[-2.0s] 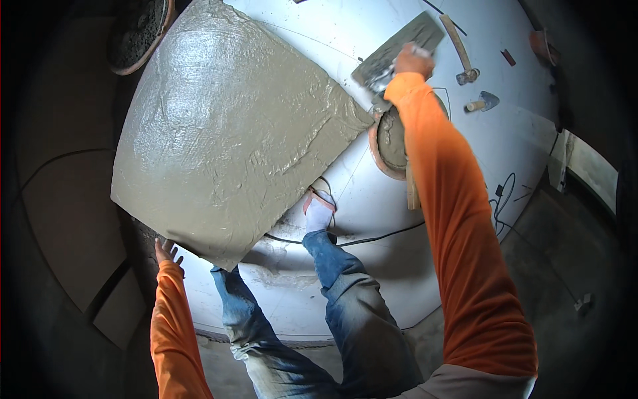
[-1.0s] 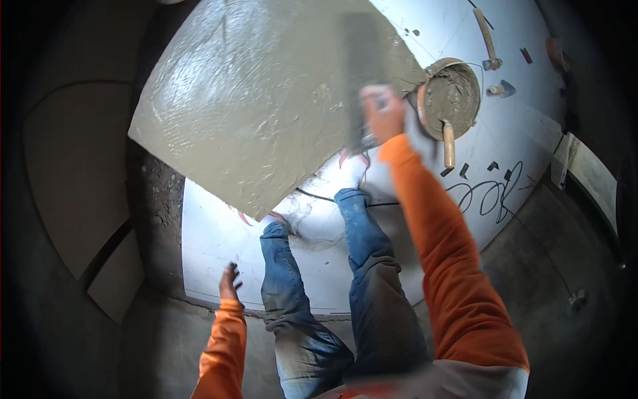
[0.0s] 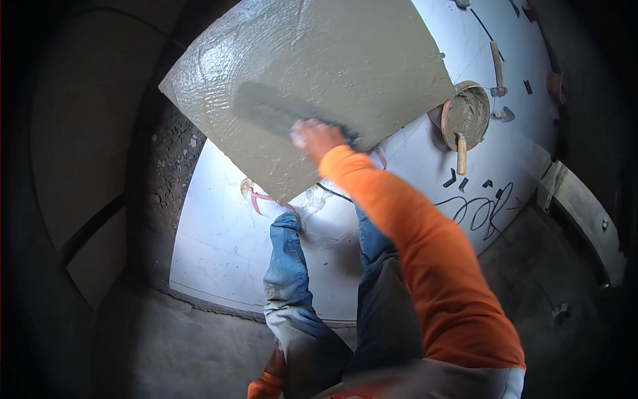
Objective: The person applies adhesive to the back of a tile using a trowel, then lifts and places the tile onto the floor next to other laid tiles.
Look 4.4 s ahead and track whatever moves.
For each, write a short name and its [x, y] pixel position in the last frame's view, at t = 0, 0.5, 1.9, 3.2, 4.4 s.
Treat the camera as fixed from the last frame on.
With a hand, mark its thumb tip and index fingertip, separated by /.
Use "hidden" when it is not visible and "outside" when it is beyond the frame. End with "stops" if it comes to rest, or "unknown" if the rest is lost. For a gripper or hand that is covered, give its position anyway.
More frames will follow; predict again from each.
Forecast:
rectangular metal notched trowel: [294, 118] [329, 99] [473, 139] [465, 126] [461, 100]
rounded mason's trowel with wooden handle: [462, 138] [462, 138] [462, 138] hidden [475, 156]
left hand: [272, 345]/[285, 347] [272, 367]/[287, 369] [259, 305]/[261, 302] [272, 291]/[267, 290] [280, 289]/[268, 283]
right hand: [297, 135]/[303, 129] [337, 112]/[341, 106] [477, 145]/[480, 147] [466, 139]/[477, 137] [475, 176]/[478, 176]

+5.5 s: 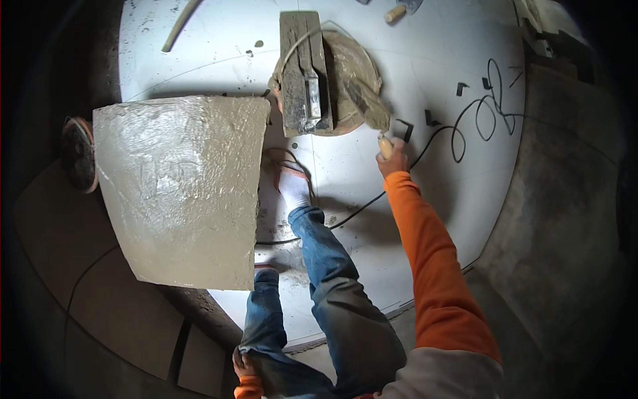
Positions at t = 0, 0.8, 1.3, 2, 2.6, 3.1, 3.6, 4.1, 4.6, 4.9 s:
rounded mason's trowel with wooden handle: [380, 132] [381, 187] [361, 133] [404, 148] [306, 106] [222, 113] [109, 124] [95, 122] [119, 233] [134, 274]
left hand: [243, 353]/[238, 346] [229, 354]/[225, 347] [322, 177]/[319, 166] [315, 220]/[312, 205] [298, 359]/[297, 355] [283, 349]/[263, 345] [274, 344]/[260, 335] [260, 341]/[250, 336] [260, 344]/[252, 338] [258, 347]/[253, 341]
right hand: [379, 152]/[392, 140] [376, 207]/[386, 193] [370, 139]/[364, 156] [412, 174]/[415, 175] [312, 120]/[329, 123] [224, 132]/[245, 118] [114, 132]/[129, 125] [100, 122]/[113, 107] [122, 234]/[127, 212] [139, 279]/[142, 264]

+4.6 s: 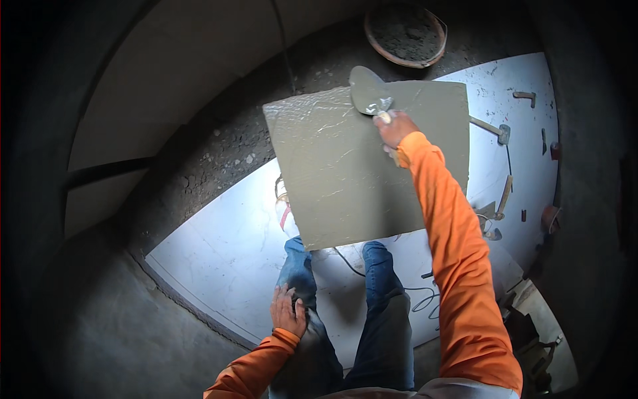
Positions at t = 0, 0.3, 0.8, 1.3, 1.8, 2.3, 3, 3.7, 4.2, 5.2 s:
rounded mason's trowel with wooden handle: [379, 110] [301, 111] [287, 105] [308, 189] [337, 252] [325, 240] [472, 210] [469, 248] [472, 259] [431, 218]
left hand: [300, 301]/[295, 290] [292, 302]/[287, 291] [285, 303]/[280, 292] [283, 309]/[279, 301] [278, 310]/[273, 301] [279, 310]/[275, 303] [287, 308]/[281, 299] [297, 305]/[291, 296] [297, 321]/[286, 308] [304, 319]/[297, 308]
right hand: [382, 117]/[395, 120] [296, 121]/[312, 122] [297, 124]/[305, 111] [324, 197]/[329, 194] [351, 262]/[351, 255] [338, 245]/[338, 241] [477, 216]/[479, 214] [458, 256]/[459, 256] [460, 261]/[463, 264] [422, 234]/[428, 230]

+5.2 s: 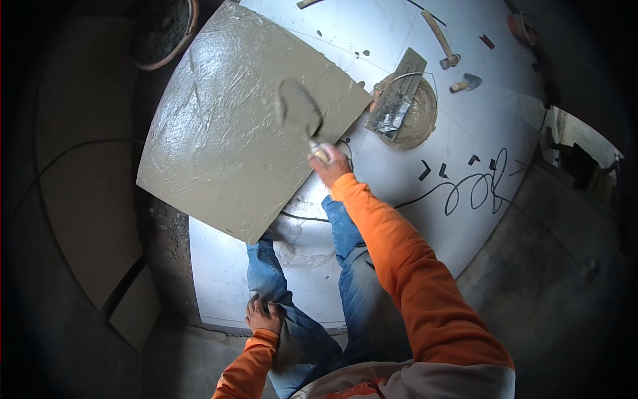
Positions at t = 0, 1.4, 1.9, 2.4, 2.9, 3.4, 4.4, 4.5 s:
large white marble-look tile with adhesive-coated back: [244, 122] [244, 122] [244, 122] [223, 129] hidden hidden hidden hidden
rounded mason's trowel with wooden handle: [309, 135] [402, 158] stops
left hand: [272, 305]/[263, 298] [180, 215]/[188, 213] [180, 212]/[189, 209] [137, 258]/[147, 250] unknown
right hand: [312, 158]/[322, 146] [309, 13]/[321, 18] [294, 23]/[302, 30] [363, 20]/[361, 27] unknown

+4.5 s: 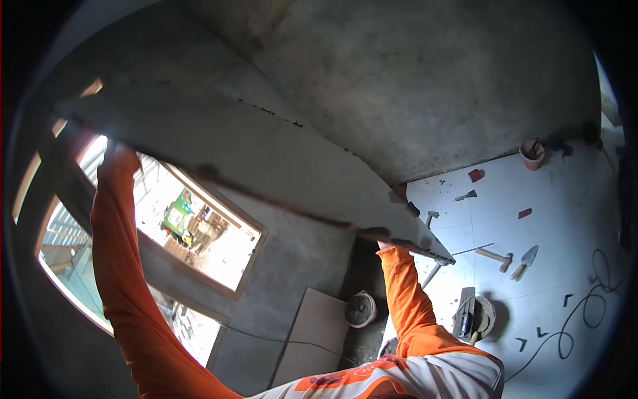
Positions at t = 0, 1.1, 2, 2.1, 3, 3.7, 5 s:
large white marble-look tile with adhesive-coated back: [254, 160] [306, 204] [278, 222] [298, 224] [421, 279] [401, 283] [380, 250]
left hand: [143, 107]/[140, 99] [155, 206]/[146, 190] [176, 235]/[164, 214] [207, 215]/[203, 191] [343, 309]/[344, 305] [327, 328]/[329, 324] [321, 269]/[325, 273]
right hand: [409, 203]/[397, 196] [444, 156]/[434, 145] [417, 208]/[406, 200] [411, 238]/[407, 229] [502, 236]/[506, 241] [466, 226]/[472, 231] [422, 202]/[424, 213]

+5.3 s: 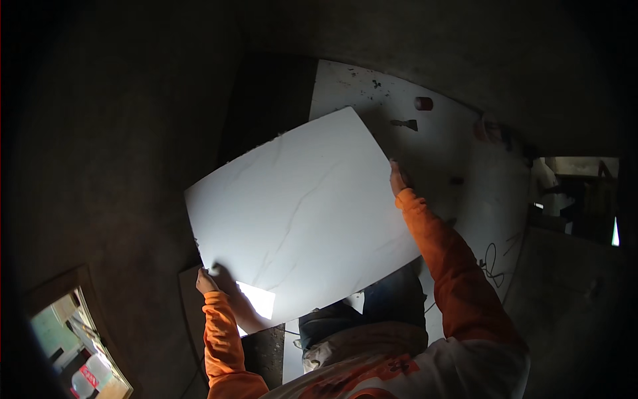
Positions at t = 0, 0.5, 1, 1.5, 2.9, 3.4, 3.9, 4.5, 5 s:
large white marble-look tile with adhesive-coated back: [301, 219] [283, 186] [282, 170] [274, 178] [272, 187] [273, 183] [273, 178] stops
left hand: [199, 267]/[206, 267] [205, 260]/[208, 258] [226, 237]/[233, 233] [219, 241]/[224, 241] [223, 235]/[227, 235] [225, 235]/[229, 238] [223, 238]/[228, 242] [218, 242]/[226, 244] [218, 242]/[225, 243]
right hand: [391, 160]/[392, 159] [350, 136]/[352, 142] [326, 129]/[329, 132] [317, 130]/[318, 132] [319, 111]/[318, 114] [323, 113]/[323, 115] [320, 118]/[319, 118] [312, 122]/[313, 126] [313, 120]/[315, 124]

